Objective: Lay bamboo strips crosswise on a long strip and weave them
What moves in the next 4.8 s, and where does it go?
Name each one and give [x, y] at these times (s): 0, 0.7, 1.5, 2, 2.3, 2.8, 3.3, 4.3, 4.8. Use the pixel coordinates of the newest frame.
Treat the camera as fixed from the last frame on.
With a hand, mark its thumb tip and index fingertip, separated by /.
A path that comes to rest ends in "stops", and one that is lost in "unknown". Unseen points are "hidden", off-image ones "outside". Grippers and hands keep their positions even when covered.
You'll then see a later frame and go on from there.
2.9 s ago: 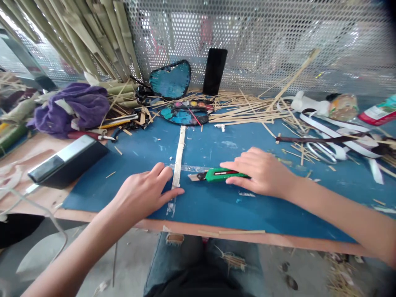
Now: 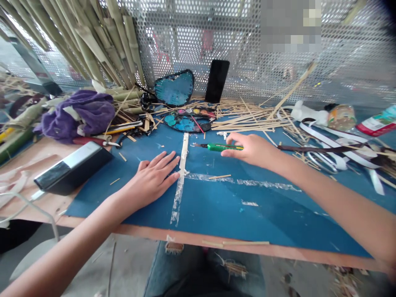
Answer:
green utility knife: [220, 148] [207, 161] [208, 168] [211, 166] [209, 176] [205, 174] [202, 173] [192, 156] [202, 166]
left hand: [178, 173]/[181, 159] [172, 140]/[176, 141] [159, 134]/[164, 135] [162, 136]/[166, 138] [160, 137]/[163, 140] [160, 135]/[162, 137] [162, 136]/[165, 138] [160, 136]/[164, 139] [152, 129]/[157, 131]
right hand: [219, 153]/[227, 147] [208, 166]/[219, 161] [211, 172]/[223, 169] [211, 172]/[223, 168] [213, 184]/[224, 179] [207, 181]/[217, 175] [201, 179]/[209, 172] [194, 164]/[205, 157] [201, 172]/[214, 168]

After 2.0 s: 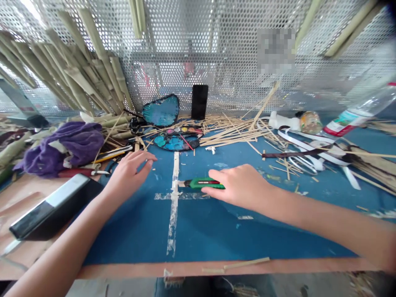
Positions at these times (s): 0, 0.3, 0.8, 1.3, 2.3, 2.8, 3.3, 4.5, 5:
green utility knife: [203, 184] [203, 195] [198, 193] [195, 193] [183, 177] [194, 185] [197, 183] [194, 173] [188, 165]
left hand: [152, 161]/[157, 162] [150, 162]/[154, 163] [150, 159]/[153, 160] [152, 160]/[156, 161] [150, 161]/[154, 162] [141, 156]/[147, 156] [136, 153]/[142, 154] [141, 152]/[148, 153] [134, 152]/[140, 153]
right hand: [203, 191]/[215, 185] [207, 203]/[217, 195] [200, 201]/[210, 192] [194, 200]/[203, 190] [186, 185]/[197, 176] [194, 192]/[206, 186] [200, 187]/[210, 182] [197, 179]/[207, 172] [185, 173]/[198, 165]

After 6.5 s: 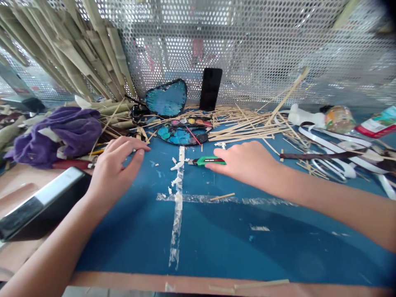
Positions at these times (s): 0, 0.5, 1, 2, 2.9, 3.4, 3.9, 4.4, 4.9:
green utility knife: [209, 162] [205, 161] [183, 156] [200, 155] [202, 159] [207, 150] [202, 150] [182, 153] [204, 156]
white masking tape scraps: [179, 167] [178, 166] [176, 167] [178, 164] [175, 164] [175, 164] [175, 164] [168, 161] [169, 167]
left hand: [143, 150]/[150, 151] [138, 149]/[146, 150] [146, 153]/[154, 155] [153, 153]/[158, 154] [147, 152]/[152, 153] [147, 153]/[151, 154] [154, 154]/[159, 155] [149, 155]/[154, 156] [145, 154]/[151, 155]
right hand: [210, 165]/[225, 162] [205, 167]/[220, 164] [189, 163]/[199, 158] [204, 160]/[214, 155] [203, 165]/[215, 162] [206, 154]/[218, 151] [203, 154]/[213, 148] [183, 160]/[193, 152] [205, 160]/[220, 158]

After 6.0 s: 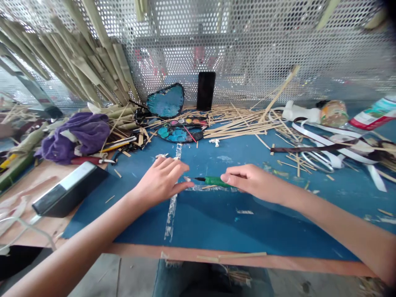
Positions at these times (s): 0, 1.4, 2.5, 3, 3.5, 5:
green utility knife: [217, 181] [233, 172] [218, 179] [233, 169] [232, 172] [200, 179]
white masking tape scraps: [162, 158] hidden [141, 237] stops
left hand: [192, 185]/[187, 173] [178, 179]/[179, 163] [182, 185]/[177, 176] [182, 174]/[177, 172] [179, 189]/[178, 172] [95, 160]/[118, 163]
right hand: [221, 179]/[238, 185] [233, 165]/[240, 177] [223, 186]/[222, 176] [230, 170]/[229, 169] [227, 173]/[230, 176] [196, 178]/[222, 175]

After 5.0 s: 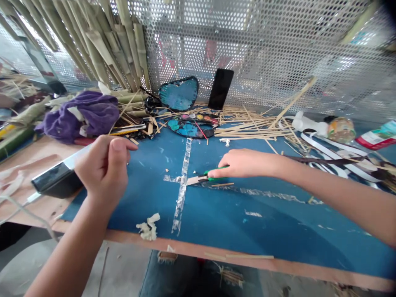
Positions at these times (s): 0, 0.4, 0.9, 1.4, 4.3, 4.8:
green utility knife: [212, 175] [194, 172] [205, 171] [214, 161] [278, 164] [235, 173]
left hand: [117, 138]/[134, 147] [133, 145]/[146, 152] [141, 147]/[150, 154] [163, 152]/[163, 155] [123, 215]/[127, 187] [168, 186]/[166, 181]
right hand: [208, 173]/[234, 174] [190, 172]/[215, 175] [200, 173]/[224, 174] [213, 157]/[236, 168] [280, 164]/[289, 180] [236, 171]/[247, 180]

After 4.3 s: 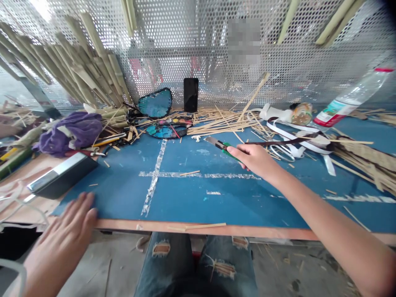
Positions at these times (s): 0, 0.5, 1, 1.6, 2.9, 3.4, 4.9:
green utility knife: [228, 149] [195, 162] [180, 157] [178, 155] [177, 146] [201, 157] [286, 169]
left hand: [103, 208]/[108, 186] [134, 177]/[137, 176] [126, 178]/[133, 180] [126, 181]/[134, 183] [114, 177]/[122, 179] [177, 155]/[176, 159] [159, 158]/[152, 162]
right hand: [227, 149]/[240, 162] [193, 160]/[208, 167] [176, 154]/[192, 159] [172, 153]/[189, 156] [169, 144]/[183, 151] [198, 157]/[211, 161] [287, 155]/[289, 180]

